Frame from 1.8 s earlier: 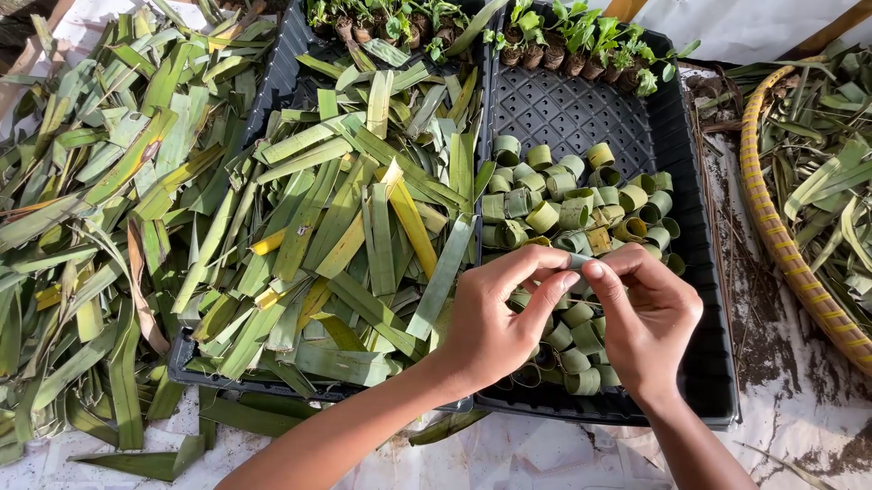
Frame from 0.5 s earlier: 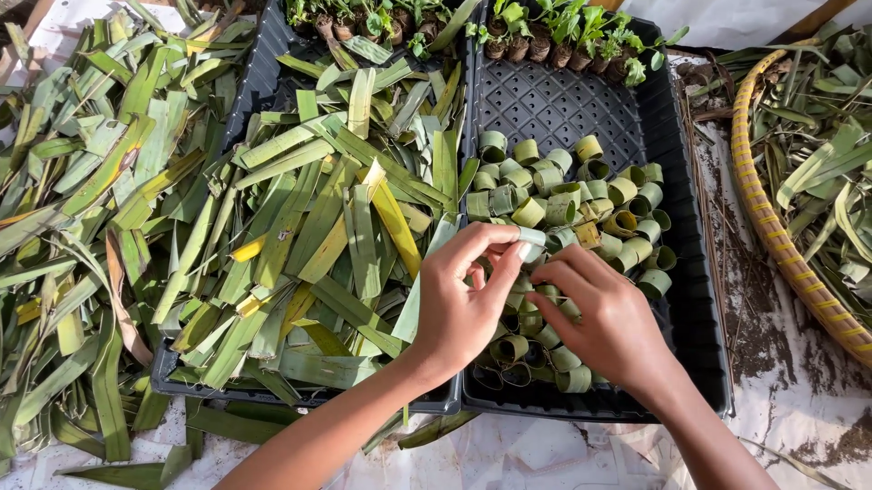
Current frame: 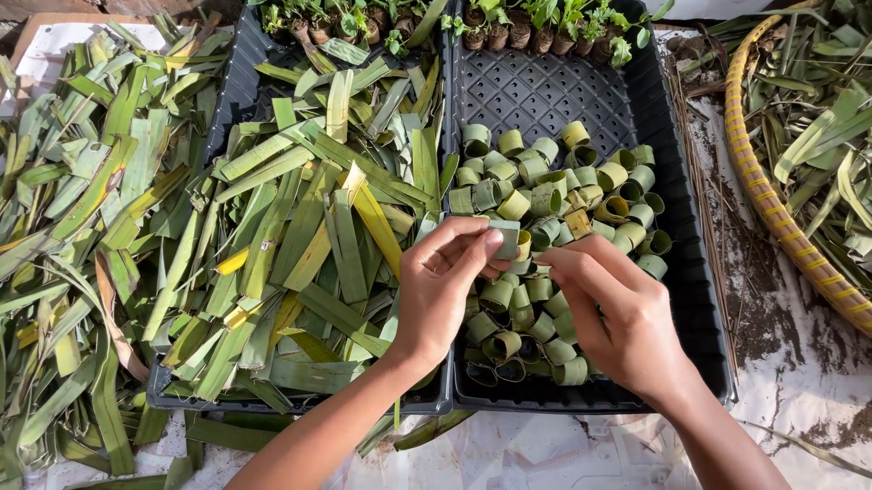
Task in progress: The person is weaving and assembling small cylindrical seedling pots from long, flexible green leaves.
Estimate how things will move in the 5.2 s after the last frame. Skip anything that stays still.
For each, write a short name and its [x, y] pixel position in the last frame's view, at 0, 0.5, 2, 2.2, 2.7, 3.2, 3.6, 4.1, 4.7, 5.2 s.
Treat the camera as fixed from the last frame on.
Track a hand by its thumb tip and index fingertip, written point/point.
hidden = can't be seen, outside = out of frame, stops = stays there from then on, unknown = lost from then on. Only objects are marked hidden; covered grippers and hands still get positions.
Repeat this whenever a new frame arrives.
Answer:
gray-green rolled leaf ring: [504, 240] [521, 245] [527, 258] [526, 262] [518, 266] [522, 257] [527, 253] [522, 272] [517, 257] [511, 254]
thin wooden pin stick: [540, 255] [664, 301] [679, 314] [675, 324] [669, 328] [663, 332] [659, 328] [674, 340] [695, 356] hidden
left hand: [496, 237]/[501, 232] [516, 256]/[517, 244] [506, 260]/[521, 250] [508, 264]/[520, 258] [501, 262]/[516, 258] [505, 262]/[522, 249] [513, 271]/[519, 251] [504, 283]/[525, 275] [508, 267]/[512, 261] [500, 266]/[502, 260]
right hand: [561, 262]/[536, 267] [540, 255]/[531, 273] [558, 281]/[547, 274] [561, 285]/[545, 279] [551, 285]/[534, 280] [544, 270]/[540, 277] [545, 276]/[537, 277] [520, 292]/[541, 305] [554, 279]/[554, 258] [542, 297]/[535, 309]

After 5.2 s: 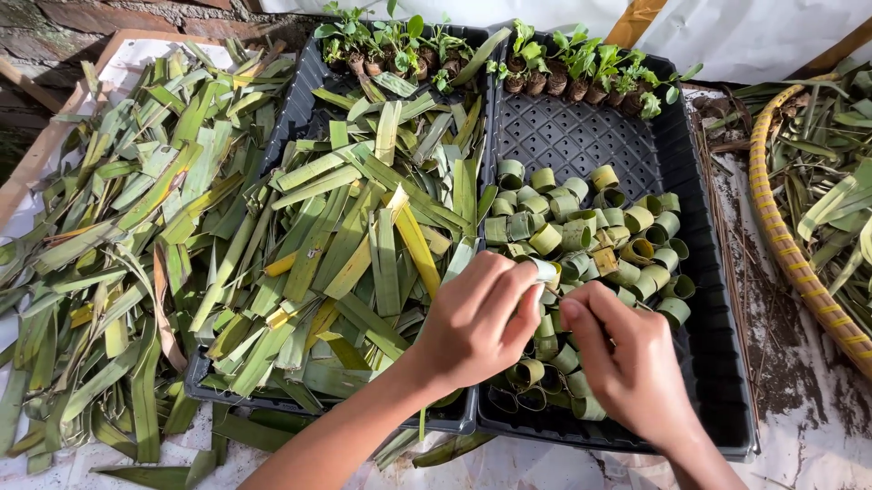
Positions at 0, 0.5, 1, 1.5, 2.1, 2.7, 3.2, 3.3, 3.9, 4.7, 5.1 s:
gray-green rolled leaf ring: [544, 271] [556, 283] [536, 239] [524, 263] hidden hidden hidden hidden hidden hidden hidden
left hand: [532, 282]/[536, 276] [547, 296]/[550, 274] [523, 263]/[533, 230] [532, 265]/[547, 262] [532, 269]/[545, 246] [551, 279]/[587, 256] [391, 287]/[399, 252] [378, 301]/[384, 287] [356, 306]/[355, 300] [388, 299]/[387, 294] [400, 258]/[399, 260]
right hand: [570, 315]/[562, 327] [575, 305]/[573, 306] [574, 280]/[566, 283] [567, 323]/[576, 324] [548, 278]/[550, 218] [599, 282]/[598, 258] [493, 296]/[471, 278] [457, 299]/[425, 283] [430, 278]/[394, 261] [420, 278]/[435, 264] [446, 250]/[442, 244]

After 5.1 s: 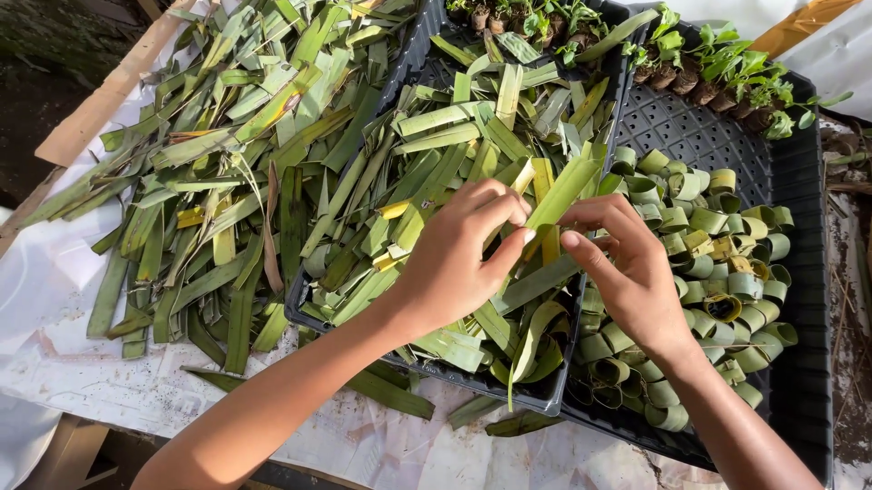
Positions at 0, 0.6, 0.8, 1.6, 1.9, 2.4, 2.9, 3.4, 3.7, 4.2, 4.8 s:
green leaf strip for a ring: hidden hidden hidden hidden [482, 204] [489, 247] [477, 260] [526, 186] [503, 188] [487, 181] [613, 265]
olive-green leaf strip: hidden hidden hidden [501, 169] [505, 164] [506, 158] [510, 207] [612, 172] [584, 211] [524, 247] [541, 241]
light green leaf strip: [563, 193] [536, 278] [536, 278] hidden hidden hidden hidden hidden hidden hidden hidden
left hand: [520, 234]/[519, 236] [461, 223]/[460, 201] [441, 252]/[454, 247] [436, 250]/[442, 226] [475, 254]/[473, 241] [492, 247]/[495, 211] [481, 234]/[482, 231] [462, 212]/[455, 175] [477, 199]/[466, 152] [461, 164]/[460, 145] [621, 275]/[618, 246]
right hand: [565, 236]/[556, 228] [558, 255]/[573, 245] [527, 241]/[520, 209] [497, 243]/[495, 231] [503, 220]/[505, 220] [515, 229]/[518, 249] [514, 216]/[532, 158] [614, 183]/[611, 167] [593, 215]/[583, 193] [569, 254]/[576, 197] [604, 333]/[600, 321]

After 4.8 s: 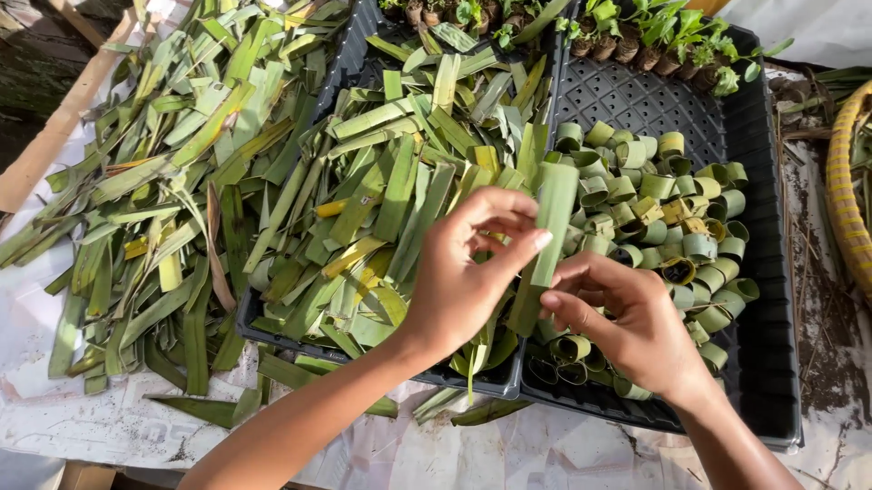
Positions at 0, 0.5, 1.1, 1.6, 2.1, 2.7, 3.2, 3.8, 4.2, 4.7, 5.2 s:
thin wooden pin stick: hidden hidden hidden hidden hidden hidden hidden hidden hidden [644, 275] [662, 245]
green leaf strip for a ring: [548, 238] [641, 282] [614, 274] [602, 255] [597, 256] [639, 257] [641, 261] [620, 262] [629, 258] [627, 258] [627, 245]
left hand: [545, 246]/[540, 218] [622, 306]/[622, 311] [610, 281]/[607, 283] [586, 257]/[612, 233] [578, 268]/[611, 233] [610, 276]/[615, 263] [621, 287]/[630, 264] [607, 281]/[613, 266] [606, 274]/[623, 242] [613, 277]/[621, 254] [612, 261]/[622, 246]
right hand: [548, 306]/[545, 295] [692, 262]/[706, 256] [653, 275]/[652, 249] [614, 278]/[604, 256] [595, 307]/[629, 262] [643, 284]/[652, 285] [637, 291]/[649, 286] [634, 322]/[632, 303] [631, 339]/[625, 326] [641, 292]/[649, 280] [633, 251]/[639, 270]

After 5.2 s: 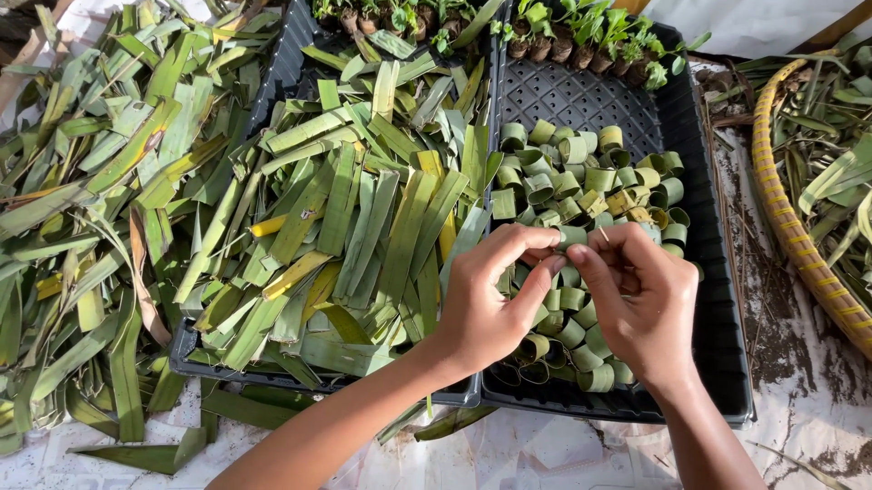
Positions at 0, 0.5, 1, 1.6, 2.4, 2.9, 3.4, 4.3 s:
thin wooden pin stick: [602, 237] [615, 235] [570, 254] [557, 255] [559, 252] [560, 249] hidden hidden
green leaf strip for a ring: [571, 240] [566, 233] [556, 240] [546, 235] [555, 238] [546, 243] [545, 244] [544, 252]
left hand: [557, 256]/[564, 240] [549, 251]/[556, 231] [548, 258]/[551, 243] [542, 255]/[543, 241] [539, 262]/[552, 246] [532, 244]/[546, 225] [532, 250]/[543, 233] [532, 251]/[545, 243]
right hand: [577, 245]/[584, 262] [576, 245]/[581, 256] [589, 255]/[574, 248] [570, 267]/[558, 262] [571, 264]/[559, 262] [574, 264]/[565, 262] [568, 266]/[560, 264] [569, 274]/[558, 274]

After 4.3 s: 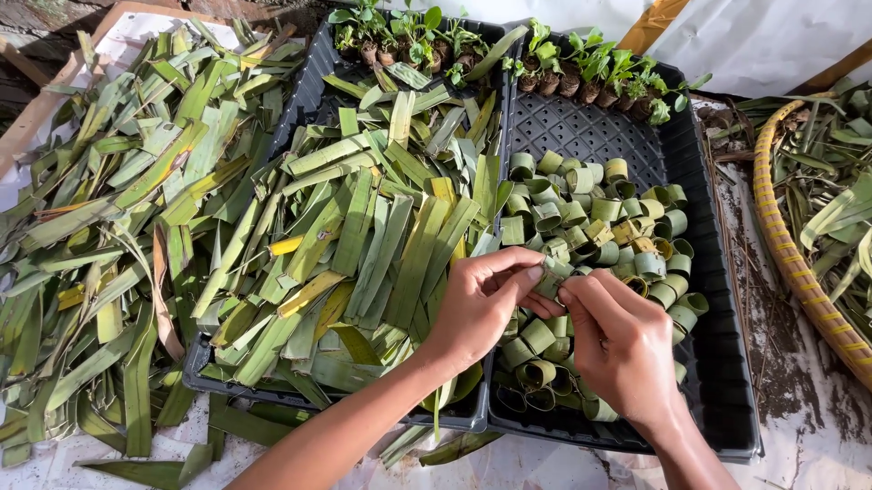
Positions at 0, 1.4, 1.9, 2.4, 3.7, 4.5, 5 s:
thin wooden pin stick: hidden hidden [565, 298] [565, 300] [597, 270] [623, 264] hidden
green leaf strip for a ring: [552, 279] [559, 282] [553, 283] [551, 281] [561, 280] [572, 274] hidden
left hand: [540, 278]/[553, 270] [542, 296]/[553, 282] [544, 292]/[546, 287] [537, 296]/[543, 290] [547, 286]/[559, 287] [537, 277]/[553, 253] [532, 271]/[550, 263]
right hand: [576, 301]/[566, 301] [580, 304]/[568, 306] [573, 308]/[569, 314] [580, 316]/[578, 308] [571, 295]/[574, 295] [585, 284]/[584, 288] [626, 298]/[615, 299]

